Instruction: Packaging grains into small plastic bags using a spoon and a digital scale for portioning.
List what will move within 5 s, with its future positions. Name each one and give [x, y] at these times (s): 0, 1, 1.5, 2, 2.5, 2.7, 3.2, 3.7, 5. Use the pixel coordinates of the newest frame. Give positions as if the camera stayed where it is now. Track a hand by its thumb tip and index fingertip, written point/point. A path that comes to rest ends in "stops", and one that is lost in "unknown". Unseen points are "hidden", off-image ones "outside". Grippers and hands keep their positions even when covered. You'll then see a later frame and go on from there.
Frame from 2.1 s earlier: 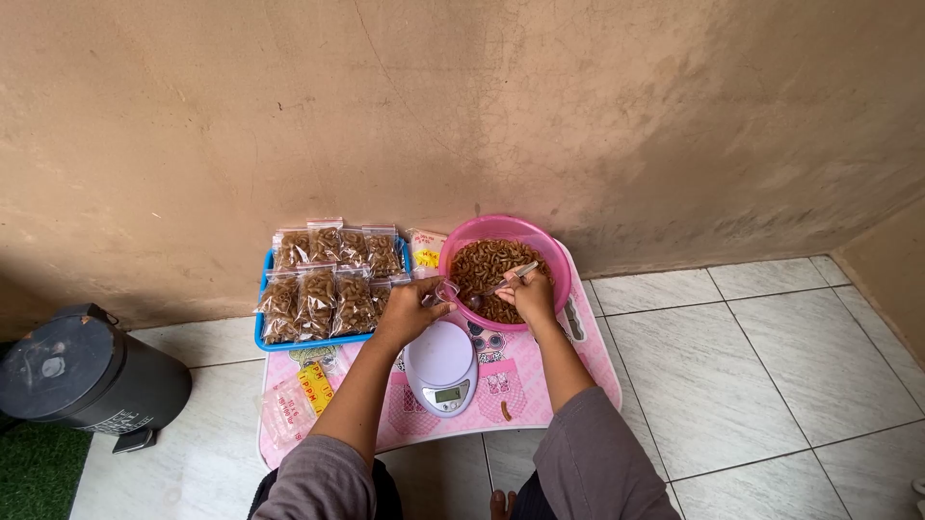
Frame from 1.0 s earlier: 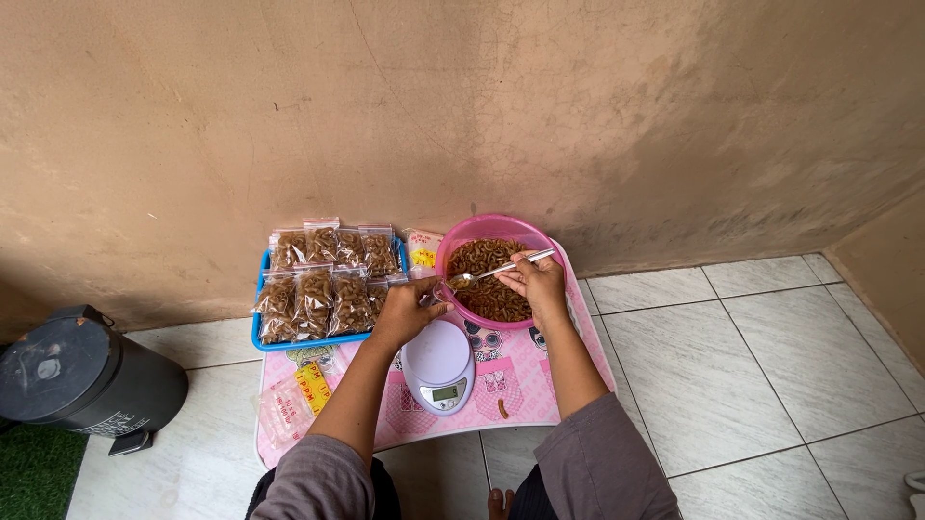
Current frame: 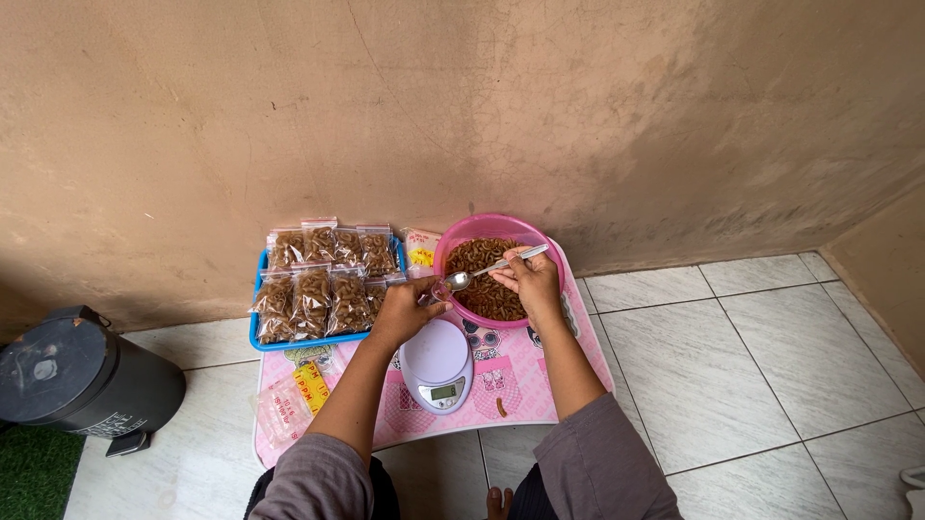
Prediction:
metal spoon: [494, 267] [496, 281] [502, 268] [501, 264] [497, 282] [498, 279] [500, 266] [494, 263] [544, 290]
small clear zip bag of grains: [435, 293] [437, 295] [436, 294] [436, 295] [438, 295] [437, 294] [437, 294] [437, 293] [443, 343]
left hand: [446, 310]/[438, 283] [446, 311]/[439, 284] [446, 312]/[439, 283] [444, 311]/[439, 284] [445, 311]/[438, 283] [445, 310]/[437, 283] [445, 311]/[438, 283] [444, 311]/[437, 285] [447, 359]/[446, 335]
right hand: [515, 252]/[509, 253] [514, 269]/[511, 269] [526, 255]/[522, 255] [521, 253]/[518, 251] [508, 271]/[504, 270] [515, 266]/[512, 267] [521, 253]/[518, 253] [514, 251]/[508, 251] [566, 279]/[564, 276]

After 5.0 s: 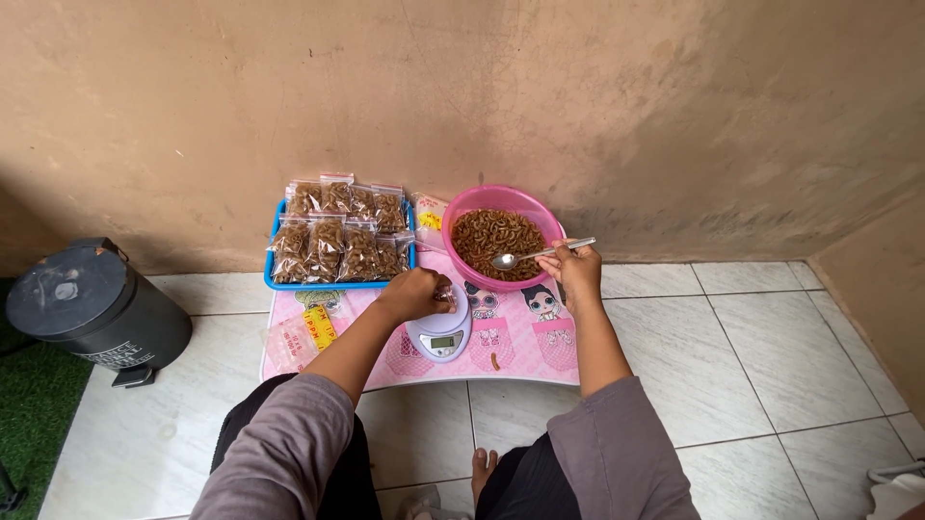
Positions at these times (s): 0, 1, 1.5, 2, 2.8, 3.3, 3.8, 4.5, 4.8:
metal spoon: [541, 253] [553, 250] [549, 257] [547, 265] [508, 278] [502, 277] [501, 268] [488, 240] [499, 233]
small clear zip bag of grains: [444, 293] [432, 300] [432, 300] [441, 299] [449, 298] [449, 296] [447, 289] [441, 250] [433, 246]
left hand: [445, 310]/[446, 289] [395, 257]/[385, 239] [388, 274]/[377, 256] [438, 317]/[431, 286] [454, 317]/[447, 289] [450, 316]/[447, 289] [454, 309]/[449, 283] [451, 270]/[446, 245] [444, 264]/[439, 242]
right hand: [562, 243]/[561, 241] [577, 239]/[572, 239] [570, 245]/[567, 244] [565, 252]/[561, 252] [520, 262]/[519, 261] [517, 264]/[515, 262] [517, 255]/[514, 253] [503, 229]/[499, 230] [521, 222]/[520, 223]

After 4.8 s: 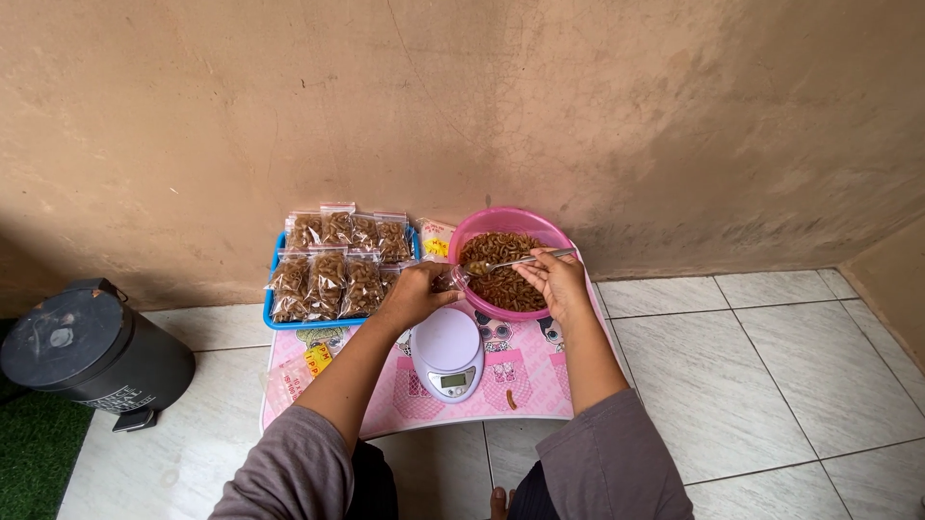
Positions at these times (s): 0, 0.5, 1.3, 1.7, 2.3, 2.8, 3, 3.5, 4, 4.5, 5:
metal spoon: [516, 261] [548, 261] [574, 271] [577, 274] [576, 275] [566, 277] [552, 279] [508, 254] [497, 259] [503, 263] [539, 264]
small clear zip bag of grains: [447, 280] [443, 290] [446, 334] [450, 336] [450, 336] [466, 336] [467, 323] [448, 278] [443, 274] [442, 278] [445, 287]
left hand: [459, 300]/[452, 274] [451, 308]/[446, 288] [456, 329]/[447, 303] [413, 294]/[401, 276] [439, 312]/[427, 294] [470, 359]/[466, 323] [474, 346]/[464, 323] [463, 300]/[451, 273] [452, 295]/[445, 267] [453, 296]/[445, 270] [453, 307]/[445, 282]
right hand: [539, 250]/[537, 250] [563, 252]/[560, 250] [593, 262]/[588, 260] [597, 264]/[593, 261] [596, 265]/[592, 263] [587, 267]/[583, 264] [571, 266]/[568, 264] [526, 245]/[520, 244] [512, 246]/[509, 246] [521, 251]/[517, 252] [554, 256]/[551, 253]

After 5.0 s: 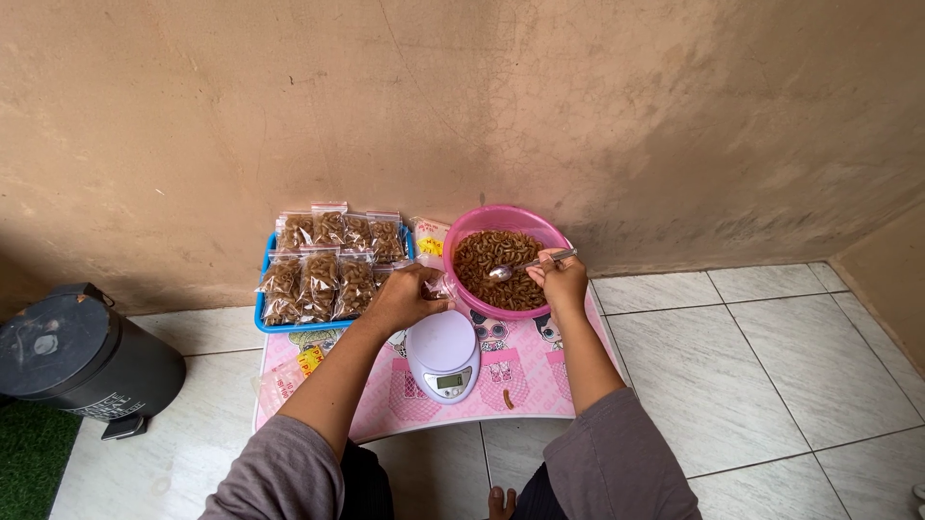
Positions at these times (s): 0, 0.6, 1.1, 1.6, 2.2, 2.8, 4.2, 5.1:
metal spoon: [532, 263] [566, 263] [573, 272] [573, 274] [568, 278] [514, 266] [524, 258] [572, 271]
small clear zip bag of grains: [438, 289] [460, 330] [448, 341] [448, 341] [463, 334] [457, 287] [439, 285] [446, 335]
left hand: [446, 309]/[437, 284] [463, 350]/[460, 318] [424, 296]/[412, 281] [424, 303]/[413, 289] [467, 352]/[458, 326] [468, 308]/[453, 283] [444, 305]/[436, 281] [450, 322]/[440, 291]
right hand: [547, 255]/[544, 252] [584, 254]/[581, 251] [594, 263]/[590, 261] [594, 265]/[590, 261] [590, 265]/[586, 262] [530, 258]/[525, 256] [539, 250]/[535, 245] [592, 263]/[587, 257]

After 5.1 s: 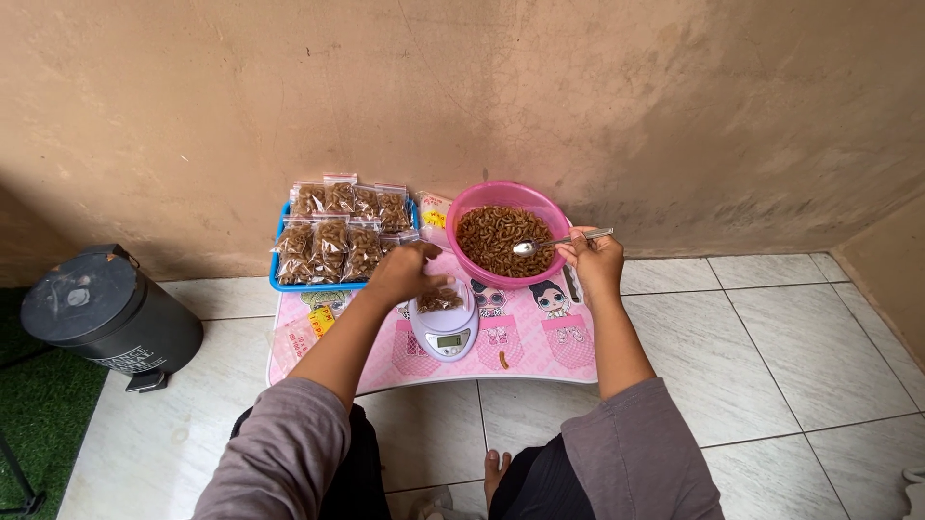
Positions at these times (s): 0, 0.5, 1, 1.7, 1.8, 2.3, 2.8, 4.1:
metal spoon: [561, 241] [556, 240] [550, 243] [533, 240] [525, 242] [479, 233] [483, 231] [552, 226]
small clear zip bag of grains: [439, 296] [438, 297] [448, 295] [461, 289] [459, 283] [436, 251] [434, 248] [448, 292]
left hand: [443, 284]/[435, 257] [424, 267]/[410, 251] [452, 316]/[442, 280] [466, 307]/[457, 286] [466, 302]/[456, 282] [447, 271]/[440, 248] [444, 268]/[436, 243] [456, 311]/[447, 280]
right hand: [579, 233]/[575, 228] [577, 231]/[572, 227] [569, 232]/[564, 228] [554, 229]/[548, 227] [545, 230]/[539, 228] [496, 226]/[490, 225] [498, 222]/[494, 223] [571, 220]/[568, 215]

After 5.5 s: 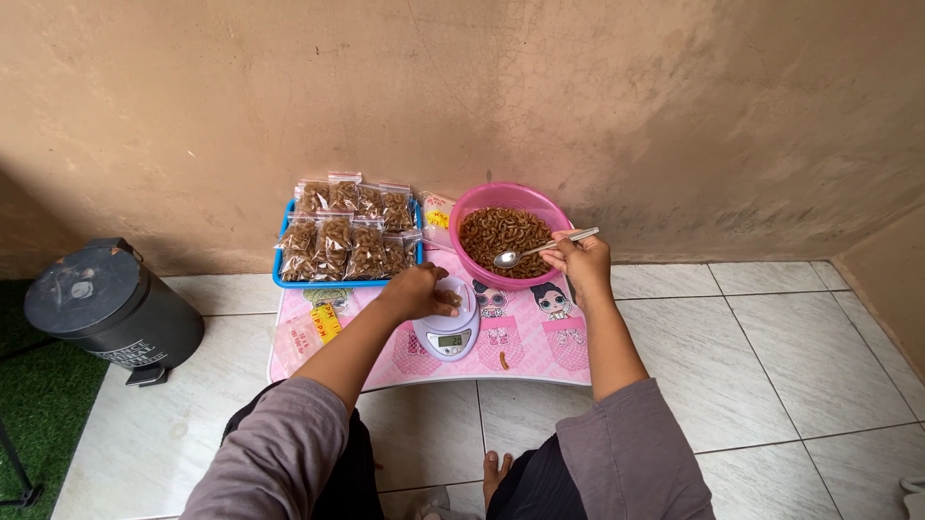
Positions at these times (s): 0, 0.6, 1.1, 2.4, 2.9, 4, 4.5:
metal spoon: [545, 247] [539, 245] [515, 245] [507, 221] stops
small clear zip bag of grains: [448, 298] [448, 297] [428, 300] [436, 257] [447, 225] stops
left hand: [455, 318]/[443, 279] [455, 323]/[447, 285] [424, 270]/[419, 258] [447, 249]/[436, 248] [453, 224]/[450, 213] [447, 223]/[443, 210] [447, 218]/[444, 212]
right hand: [563, 236]/[560, 232] [558, 236]/[555, 231] [525, 231]/[533, 229] [483, 260]/[481, 240] [449, 243]/[456, 232] [443, 253]/[450, 242] [444, 248]/[446, 240]

